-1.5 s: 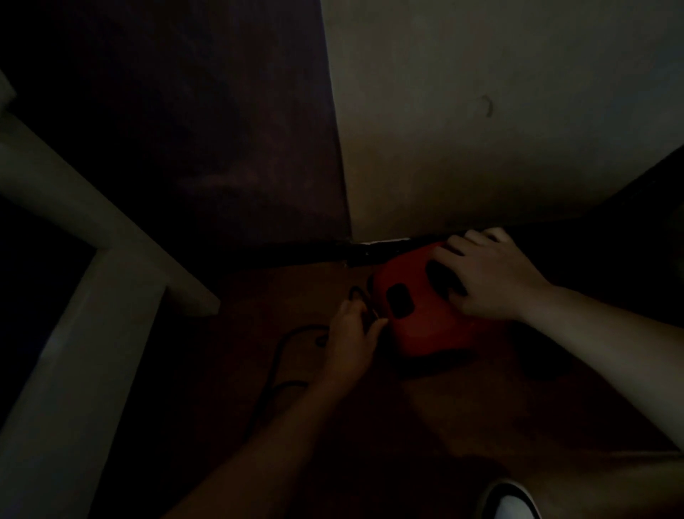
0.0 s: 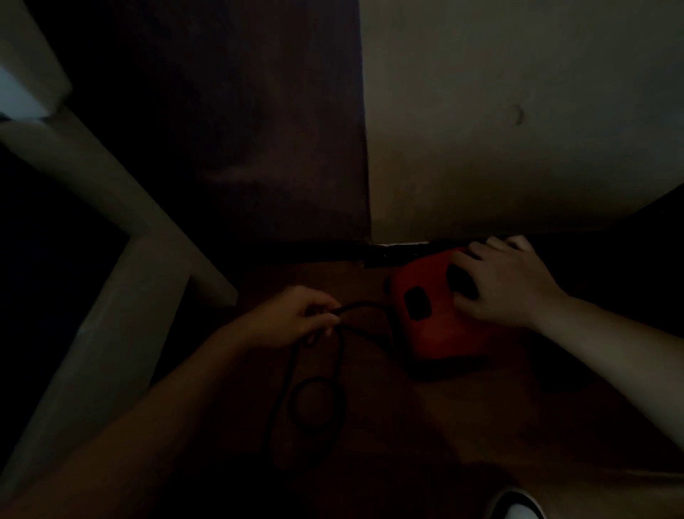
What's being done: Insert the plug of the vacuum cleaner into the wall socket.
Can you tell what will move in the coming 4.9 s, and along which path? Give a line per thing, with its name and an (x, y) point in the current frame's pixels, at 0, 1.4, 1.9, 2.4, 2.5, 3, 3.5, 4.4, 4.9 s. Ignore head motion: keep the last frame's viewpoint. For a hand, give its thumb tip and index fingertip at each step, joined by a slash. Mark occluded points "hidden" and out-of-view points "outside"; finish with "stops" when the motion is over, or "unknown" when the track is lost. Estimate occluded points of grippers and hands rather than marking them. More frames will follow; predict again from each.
black power plug with cord: hidden hidden (299, 195) outside outside outside outside outside outside
left hand: (335, 316)/(340, 319) (364, 326)/(359, 311) (294, 215)/(295, 227) outside outside outside outside outside outside
right hand: (453, 298)/(461, 270) (451, 292)/(463, 268) (459, 305)/(474, 286) outside outside outside outside outside outside

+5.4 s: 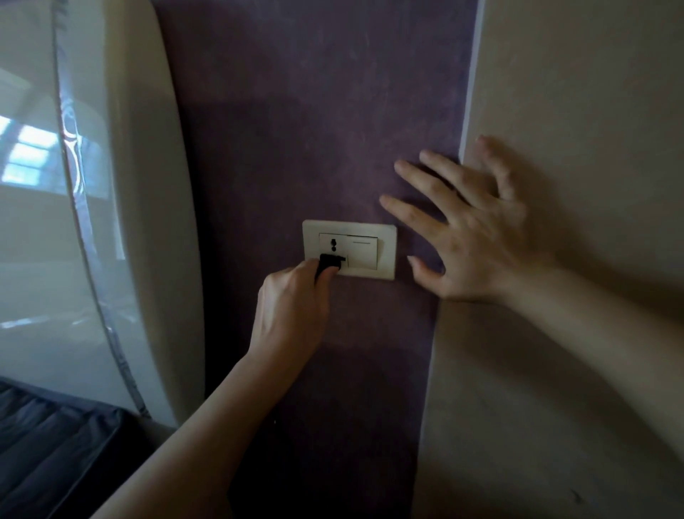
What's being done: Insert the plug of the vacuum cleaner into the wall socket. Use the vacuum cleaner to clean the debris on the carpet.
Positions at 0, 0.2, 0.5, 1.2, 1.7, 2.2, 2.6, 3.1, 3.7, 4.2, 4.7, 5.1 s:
left hand: (329, 262)/(324, 277) (339, 257)/(327, 270) (338, 256)/(325, 278) (334, 46)/(303, 94) unknown
right hand: (408, 246)/(392, 184) (408, 246)/(393, 185) (409, 247)/(394, 189) (455, 172)/(414, 116) unknown

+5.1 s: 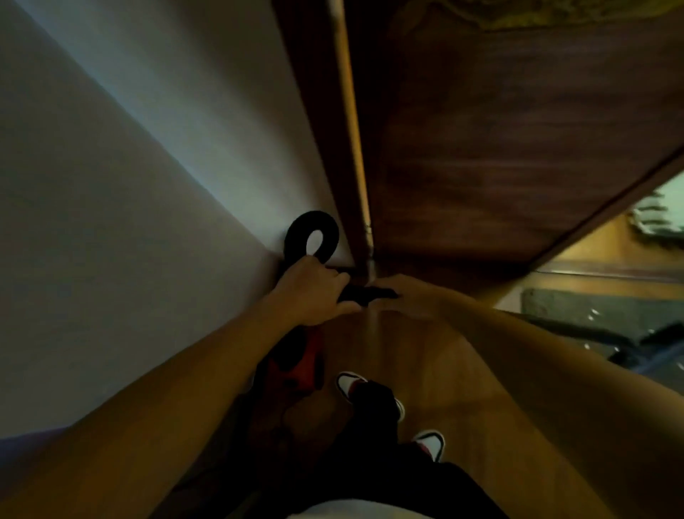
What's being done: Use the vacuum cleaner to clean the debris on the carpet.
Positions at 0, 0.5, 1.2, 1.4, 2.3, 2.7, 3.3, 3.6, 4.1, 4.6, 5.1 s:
black vacuum wand with floor nozzle and hose: (524, 321) (590, 378) (527, 380) (508, 383) (464, 375) (450, 382) (438, 389) (440, 390) (435, 393) (429, 395) (427, 399)
left hand: (359, 304)/(335, 293) (472, 367)/(438, 365) (444, 396)/(434, 400) (436, 402)/(426, 409) (404, 394)/(405, 389) (386, 402)/(383, 405) (312, 404)/(299, 397) (310, 402)/(289, 396) (312, 397)/(294, 382) (313, 398)/(294, 383) (320, 395)/(294, 381)
right hand: (369, 304)/(360, 300) (482, 361)/(485, 338) (465, 372)/(477, 377) (451, 379)/(463, 382) (412, 376)/(435, 382) (401, 392)/(414, 393) (391, 406)/(408, 408) stops

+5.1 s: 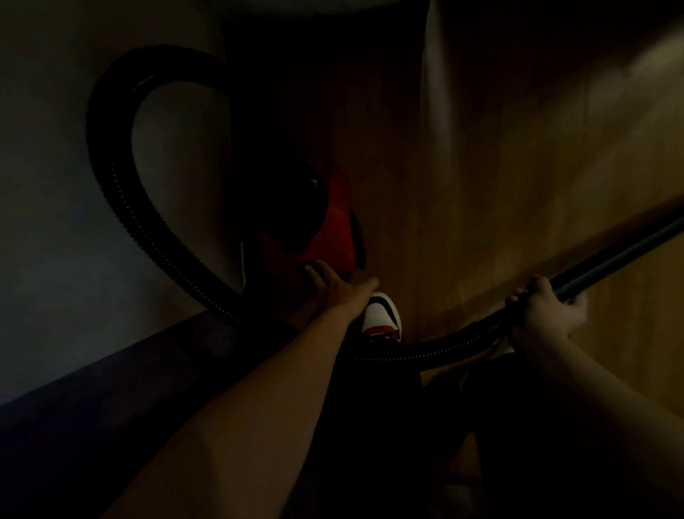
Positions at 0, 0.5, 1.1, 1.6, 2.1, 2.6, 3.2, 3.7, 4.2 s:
black vacuum wand with floor nozzle and hose: (625, 251) outside outside outside outside outside outside outside outside
left hand: (377, 280)/(319, 262) (614, 268)/(576, 251) outside outside outside outside outside outside outside
right hand: (538, 284)/(564, 281) (630, 254)/(645, 258) outside outside outside outside outside outside outside

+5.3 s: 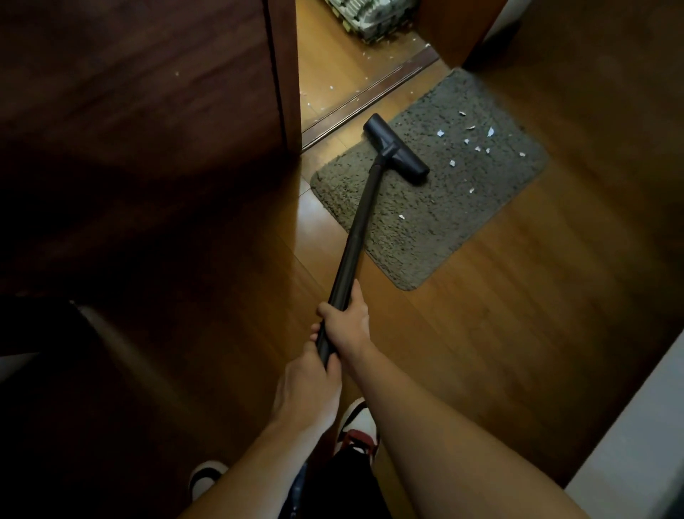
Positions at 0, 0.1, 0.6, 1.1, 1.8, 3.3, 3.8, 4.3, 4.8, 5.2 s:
black vacuum wand with floor nozzle and hose: (353, 248) (366, 238) (364, 259) (292, 336) (335, 340) (393, 300) (332, 313) (407, 243) (451, 209) (412, 240)
left hand: (333, 345)/(320, 335) (348, 334)/(333, 324) (343, 359)/(331, 348) (242, 460)/(236, 428) (287, 469)/(279, 447) (354, 408)/(344, 389) (268, 424)/(267, 407) (370, 340)/(358, 346) (429, 292)/(422, 304) (380, 326)/(372, 343)
right hand: (319, 311)/(347, 276) (333, 300)/(358, 267) (329, 321)/(356, 288) (246, 400)/(292, 357) (286, 408)/(327, 365) (344, 358)/(383, 326) (275, 373)/(327, 343) (361, 299)/(395, 274) (408, 263)/(442, 243) (367, 291)/(405, 268)

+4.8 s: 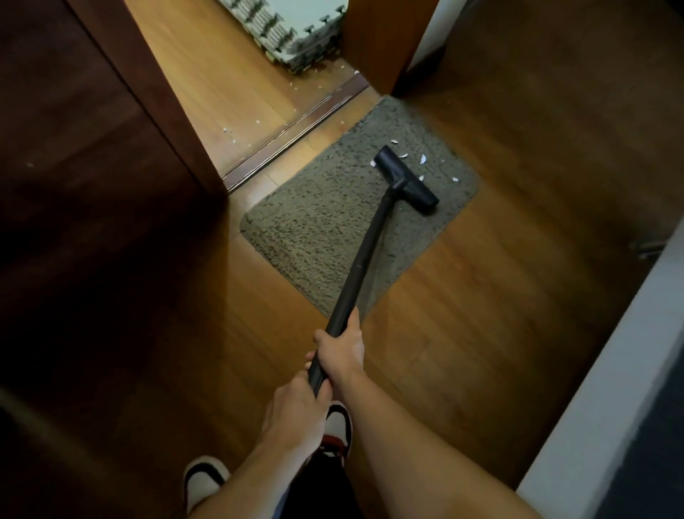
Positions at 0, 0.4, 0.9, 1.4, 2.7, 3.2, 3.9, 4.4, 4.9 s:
black vacuum wand with floor nozzle and hose: (355, 276) (312, 316) (233, 330) (285, 272) (273, 313) (315, 273) (374, 227) (319, 271) (298, 255)
left hand: (327, 374)/(321, 387) (272, 422)/(265, 441) (169, 458)/(175, 439) (244, 377)/(241, 368) (226, 416)/(228, 399) (278, 369)/(277, 367) (350, 318)/(345, 323) (277, 377)/(275, 379) (250, 353)/(252, 358)
right hand: (316, 333)/(355, 304) (270, 372)/(315, 336) (179, 401)/(241, 358) (245, 332)/(280, 303) (228, 376)/(264, 346) (273, 331)/(295, 309) (333, 285)/(350, 275) (269, 333)/(293, 319) (247, 315)/(275, 300)

